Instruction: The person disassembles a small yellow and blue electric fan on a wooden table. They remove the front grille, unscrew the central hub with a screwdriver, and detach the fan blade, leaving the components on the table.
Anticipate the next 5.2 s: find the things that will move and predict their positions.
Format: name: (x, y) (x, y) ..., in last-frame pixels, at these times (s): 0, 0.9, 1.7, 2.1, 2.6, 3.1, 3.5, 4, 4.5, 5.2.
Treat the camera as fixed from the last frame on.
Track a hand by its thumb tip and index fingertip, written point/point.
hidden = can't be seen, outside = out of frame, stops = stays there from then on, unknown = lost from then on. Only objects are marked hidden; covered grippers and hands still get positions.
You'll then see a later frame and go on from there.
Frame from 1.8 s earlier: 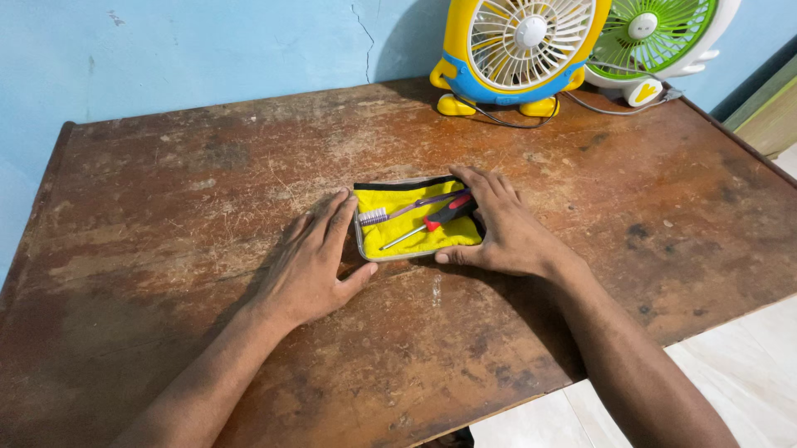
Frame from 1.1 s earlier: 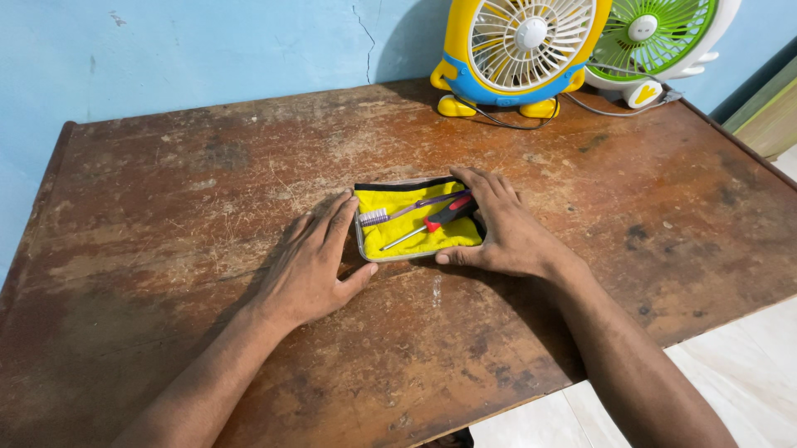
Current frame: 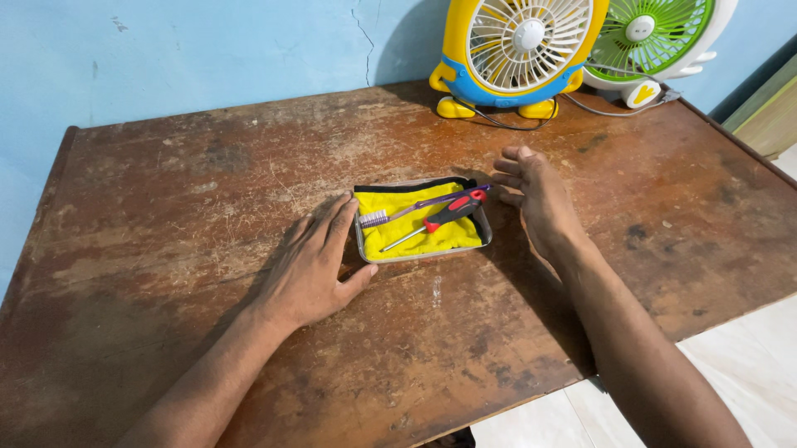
yellow and blue electric fan: (524, 41) (524, 41) (524, 41) (524, 41) (547, 35) (541, 38) (525, 43) (496, 44) (419, 56) (355, 77)
left hand: (372, 274)/(347, 197) (377, 266)/(352, 188) (420, 126)/(410, 68) (455, 95)/(438, 35) (502, 55)/(479, 2) (487, 53)/(471, 16) (473, 55)/(458, 22) (445, 58)/(433, 26) (363, 76)/(340, 30) (289, 112)/(258, 60)
right hand: (527, 150)/(502, 150) (488, 171)/(491, 157) (544, 108)/(576, 62) (553, 105)/(607, 58) (562, 113)/(625, 60) (559, 113)/(608, 56) (560, 102)/(598, 61) (540, 104)/(570, 63) (476, 128)/(498, 69) (439, 152)/(453, 106)

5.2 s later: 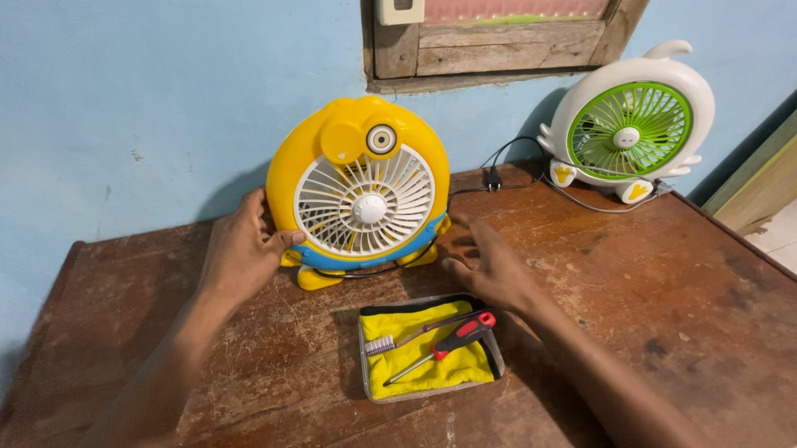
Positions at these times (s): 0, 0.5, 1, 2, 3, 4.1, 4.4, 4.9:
yellow and blue electric fan: (364, 195) (354, 192) (350, 193) (356, 191) (352, 190) (345, 177) (344, 165) (345, 161)
left hand: (302, 238)/(275, 192) (292, 235)/(262, 195) (295, 243)/(263, 212) (307, 261)/(255, 210) (304, 261)/(253, 212) (313, 230)/(244, 148) (314, 220)/(248, 135) (320, 212)/(254, 132)
right hand: (447, 264)/(457, 217) (455, 294)/(447, 288) (461, 286)/(450, 280) (422, 219)/(406, 173) (402, 223)/(403, 201) (335, 209)/(347, 174) (339, 198)/(344, 160) (349, 190)/(337, 160)

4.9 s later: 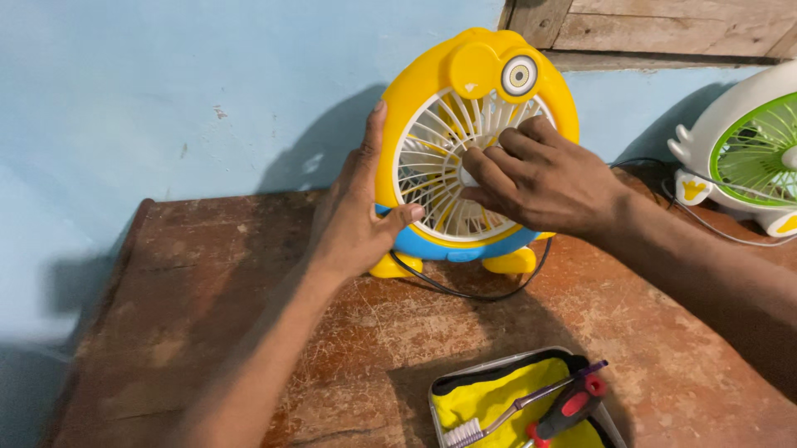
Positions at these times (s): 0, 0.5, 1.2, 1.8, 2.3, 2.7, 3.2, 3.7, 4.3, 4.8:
yellow and blue electric fan: (474, 157) (467, 150) (475, 156) (483, 157) (486, 169) (497, 166) (491, 162) stops
left hand: (428, 214)/(376, 107) (424, 205)/(363, 102) (412, 242)/(368, 109) (411, 244)/(379, 111) (408, 243)/(381, 117) (424, 246)/(398, 116) (420, 243)/(388, 117) (424, 245)/(384, 119) (415, 240)/(366, 123) (418, 242)/(369, 124)
right hand: (471, 194)/(469, 155) (453, 173)/(476, 141) (499, 203)/(523, 131) (538, 232)/(547, 233) (541, 230)/(540, 215) (557, 204)/(563, 142) (542, 218)/(558, 163) (518, 240)/(539, 186) (480, 193)/(518, 160) (476, 193)/(509, 157)

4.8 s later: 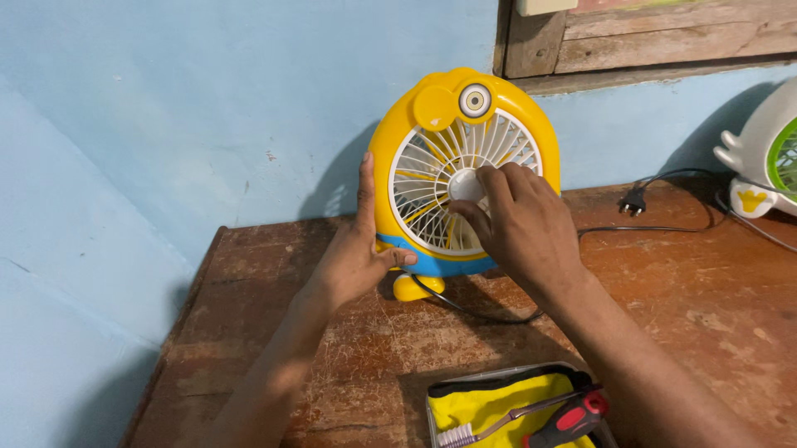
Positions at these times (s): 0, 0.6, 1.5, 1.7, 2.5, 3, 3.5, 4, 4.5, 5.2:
left hand: (415, 256)/(361, 159) (426, 241)/(359, 143) (417, 240)/(364, 152) (421, 240)/(365, 152) (423, 238)/(377, 152) (423, 239)/(371, 153) stops
right hand: (456, 210)/(483, 176) (460, 208)/(482, 171) (457, 212)/(480, 171) (458, 208)/(485, 172) (462, 206)/(491, 182) (465, 206)/(480, 172) (460, 194)/(485, 177) (461, 204)/(477, 169) (465, 209)/(471, 170) (471, 214)/(479, 177)

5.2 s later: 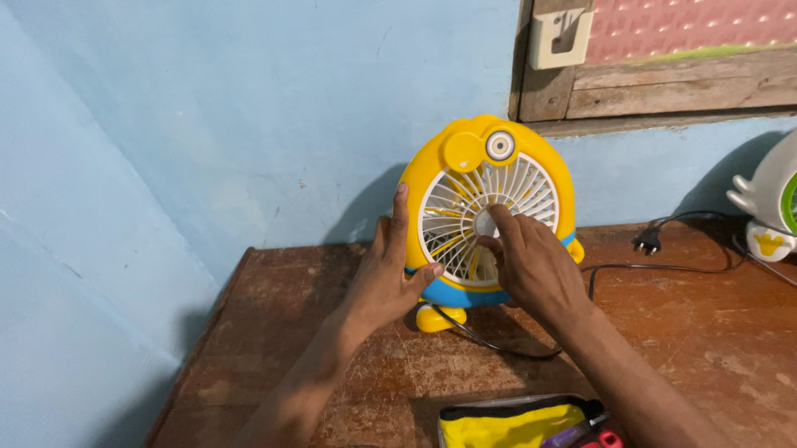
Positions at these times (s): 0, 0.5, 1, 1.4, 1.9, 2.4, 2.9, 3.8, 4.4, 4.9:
yellow and blue electric fan: (489, 218) (485, 218) (483, 219) (482, 216) (479, 215) (480, 214) (476, 209) (480, 207) (479, 205) (476, 214)
left hand: (442, 267)/(397, 188) (439, 266)/(394, 189) (439, 271)/(390, 189) (436, 265)/(390, 188) (432, 260)/(396, 179) (433, 256)/(396, 175) (435, 254)/(397, 174) (440, 255)/(407, 175) (438, 254)/(401, 174) (433, 256)/(398, 174)
right hand: (486, 243)/(494, 210) (486, 244)/(489, 207) (471, 235)/(496, 204) (471, 243)/(483, 205) (489, 238)/(477, 206) (487, 236)/(478, 205) (468, 208)/(512, 221) (474, 219)/(511, 203) (467, 217)/(497, 190) (467, 204)/(509, 222)

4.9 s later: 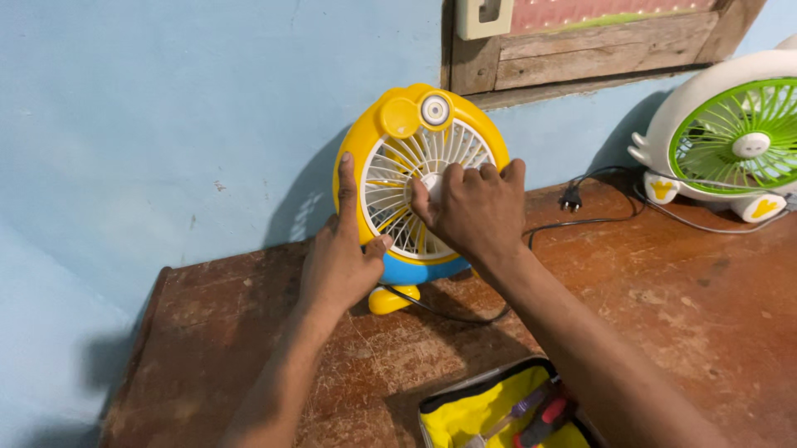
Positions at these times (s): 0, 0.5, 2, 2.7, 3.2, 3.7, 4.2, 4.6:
left hand: (387, 241)/(337, 156) (388, 239)/(335, 156) (389, 238)/(339, 155) (388, 241)/(341, 156) (390, 241)/(339, 157) (390, 240)/(357, 161) (403, 264)/(370, 163) (402, 267)/(377, 168)
right hand: (416, 181)/(459, 194) (411, 186)/(460, 185) (414, 193)/(457, 183) (418, 211)/(455, 182) (426, 204)/(449, 172) (429, 210)/(439, 169) (435, 208)/(434, 171) (429, 213)/(445, 168)

